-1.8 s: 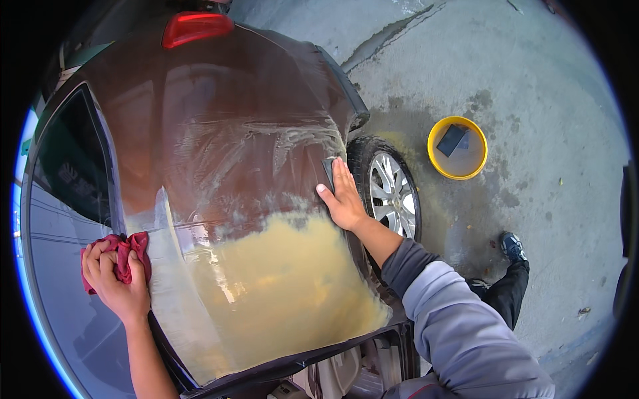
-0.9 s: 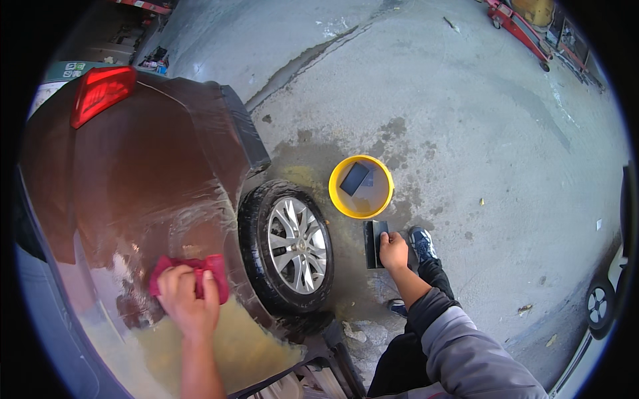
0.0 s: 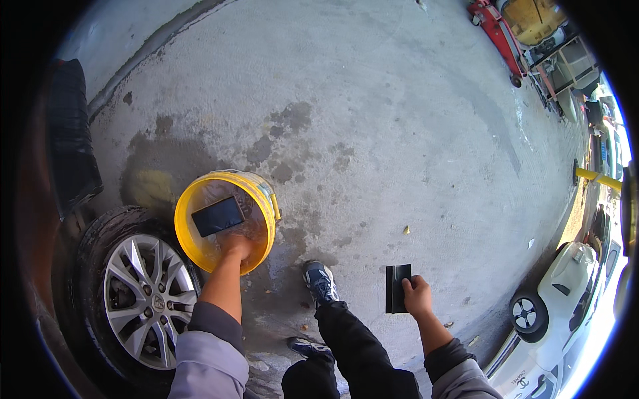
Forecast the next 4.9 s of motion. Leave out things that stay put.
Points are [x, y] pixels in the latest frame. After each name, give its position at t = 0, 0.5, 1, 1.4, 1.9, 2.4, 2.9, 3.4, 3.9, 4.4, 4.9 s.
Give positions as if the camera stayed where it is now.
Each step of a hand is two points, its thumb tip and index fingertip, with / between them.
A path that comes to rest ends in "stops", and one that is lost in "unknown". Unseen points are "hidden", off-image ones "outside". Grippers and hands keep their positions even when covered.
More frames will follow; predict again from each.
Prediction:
red cloth: [192, 300] [150, 383] hidden hidden hidden hidden hidden hidden hidden hidden hidden
black sanding block with sandpaper: [398, 288] [375, 312] [296, 367] [325, 353] outside hidden outside hidden outside hidden hidden
left hand: [258, 233]/[246, 230] [140, 386]/[137, 385] unknown
right hand: [404, 279]/[407, 283] [384, 301]/[388, 305] [302, 362]/[311, 359] [329, 341]/[337, 344] outside/[203, 398] unknown

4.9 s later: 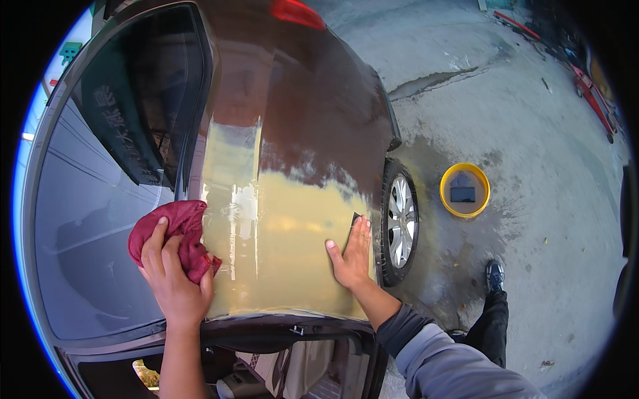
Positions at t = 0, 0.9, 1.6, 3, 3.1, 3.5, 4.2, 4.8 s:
black sanding block with sandpaper: [355, 232] [314, 204] [269, 184] [290, 258] [291, 187] [282, 216] [274, 194] [271, 210]
left hand: [198, 259]/[178, 236] [200, 263]/[182, 226] [202, 255]/[184, 234] [214, 254]/[191, 231] [214, 254]/[191, 230] [215, 255]/[191, 230] [213, 254]/[189, 231] [205, 248]/[185, 223]
right hand: [322, 243]/[358, 215] [268, 239]/[309, 193] [227, 229]/[271, 171] [274, 301]/[283, 243] [266, 248]/[289, 191] [252, 273]/[273, 205] [242, 245]/[272, 176] [244, 260]/[267, 196]

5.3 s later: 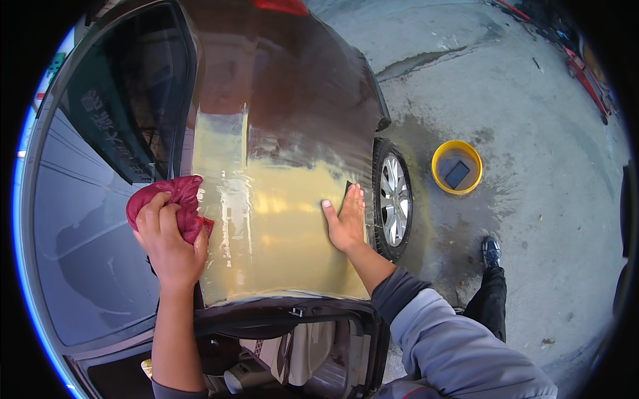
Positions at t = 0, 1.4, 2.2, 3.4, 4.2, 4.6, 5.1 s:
black sanding block with sandpaper: [349, 199] [255, 190] [291, 191] [340, 152] [333, 143] [324, 193] [339, 201]
right hand: [320, 206]/[352, 187] [238, 255]/[252, 188] [268, 239]/[294, 183] [308, 153]/[339, 139] [304, 155]/[333, 129] [302, 229]/[323, 182] [320, 237]/[339, 192]

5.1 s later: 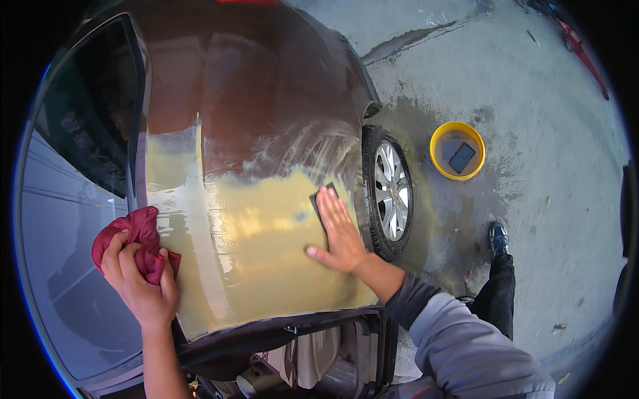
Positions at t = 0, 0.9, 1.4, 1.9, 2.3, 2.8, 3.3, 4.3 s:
red cloth: [135, 243] [133, 242] [134, 243] [135, 244] [137, 245] [137, 243] [139, 243] [137, 209]
black sanding block with sandpaper: [326, 204] [347, 215] [349, 253] [345, 229] [231, 203] [325, 201] [314, 201] [212, 198]
left hand: [155, 253]/[137, 244] [150, 252]/[133, 243] [153, 252]/[134, 242] [157, 254]/[139, 244] [162, 256]/[144, 246] [163, 255]/[143, 242] [167, 255]/[146, 242] [171, 219]/[146, 203]
right hand: [309, 246]/[326, 194] [321, 259]/[349, 208] [323, 266]/[349, 220] [312, 259]/[345, 218] [207, 281]/[228, 197] [283, 228]/[323, 185] [273, 224]/[313, 180] [197, 260]/[220, 185]

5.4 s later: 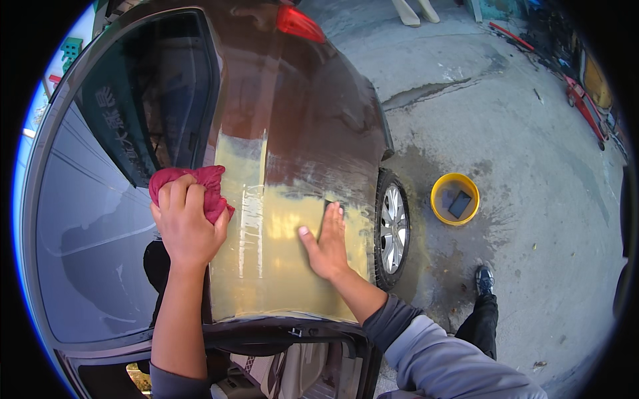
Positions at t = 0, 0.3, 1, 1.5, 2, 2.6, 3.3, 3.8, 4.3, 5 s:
black sanding block with sandpaper: [332, 218] [337, 217] [335, 220] [299, 216] [278, 210] [303, 220] [346, 263] [334, 261] [284, 269] [280, 181]
right hand: [296, 236]/[332, 206] [293, 228]/[331, 202] [285, 234]/[327, 205] [270, 243]/[309, 203] [251, 257]/[284, 205] [282, 241]/[319, 206] [308, 279]/[342, 247] [284, 287]/[321, 240] [271, 323]/[272, 262] [251, 244]/[269, 176]

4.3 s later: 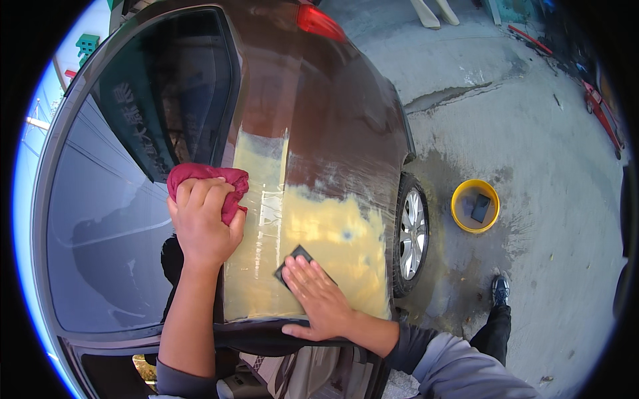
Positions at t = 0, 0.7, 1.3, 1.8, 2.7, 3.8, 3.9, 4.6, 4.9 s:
red cloth: [209, 189] [209, 188] [209, 188] [210, 186] [206, 188] [338, 204] [427, 211] [467, 225] [477, 228]
black sanding block with sandpaper: [302, 271] [301, 182] [300, 190] [290, 203] [388, 230] [440, 253] [450, 244] [490, 231] [497, 235]
left hand: [232, 208]/[229, 188] [232, 208]/[229, 188] [231, 209]/[229, 187] [233, 208]/[230, 187] [224, 209]/[224, 187] [360, 212]/[346, 193] [426, 214]/[409, 197] [347, 273]/[333, 237] [351, 255]/[339, 217]
right hand: [284, 325]/[289, 263] [268, 244]/[290, 176] [276, 240]/[292, 182] [268, 263]/[283, 199] [372, 222]/[393, 213] [448, 215]/[416, 217] [456, 206]/[426, 208] [489, 208]/[470, 208] [496, 212]/[479, 214]

